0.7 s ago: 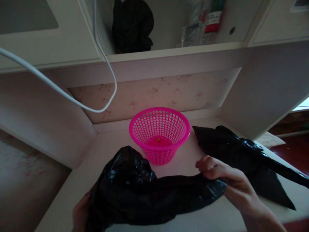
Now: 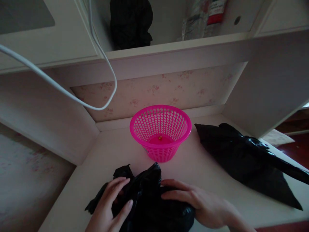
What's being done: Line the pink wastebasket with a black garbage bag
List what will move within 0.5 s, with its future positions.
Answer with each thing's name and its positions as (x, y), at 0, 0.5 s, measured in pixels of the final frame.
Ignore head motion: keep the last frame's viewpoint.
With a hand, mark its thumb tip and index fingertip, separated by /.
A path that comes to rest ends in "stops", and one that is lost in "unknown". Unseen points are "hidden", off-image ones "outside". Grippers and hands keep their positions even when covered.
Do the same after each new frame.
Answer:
left hand: (125, 198)/(125, 179) (136, 190)/(135, 178)
right hand: (196, 212)/(160, 199) (175, 199)/(165, 183)

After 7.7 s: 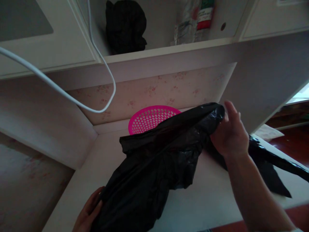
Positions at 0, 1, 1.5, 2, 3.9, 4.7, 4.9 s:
crumpled black garbage bag: (154, 164) (163, 191) (144, 175) (124, 161) (150, 118) (152, 124) (155, 128)
left hand: (101, 198)/(103, 189) (129, 175)/(136, 170) unknown

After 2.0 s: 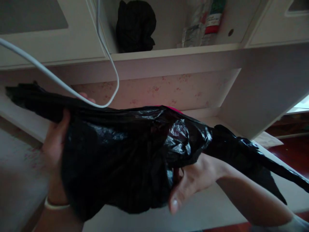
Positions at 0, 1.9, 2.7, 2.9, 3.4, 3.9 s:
crumpled black garbage bag: (128, 155) (153, 116) (154, 122) (157, 127) (160, 136) (156, 136)
right hand: (168, 217)/(149, 193) (169, 129)/(166, 122) (183, 94)/(186, 107) (190, 117)/(195, 114) (191, 138)/(192, 122) (183, 116)/(182, 114)

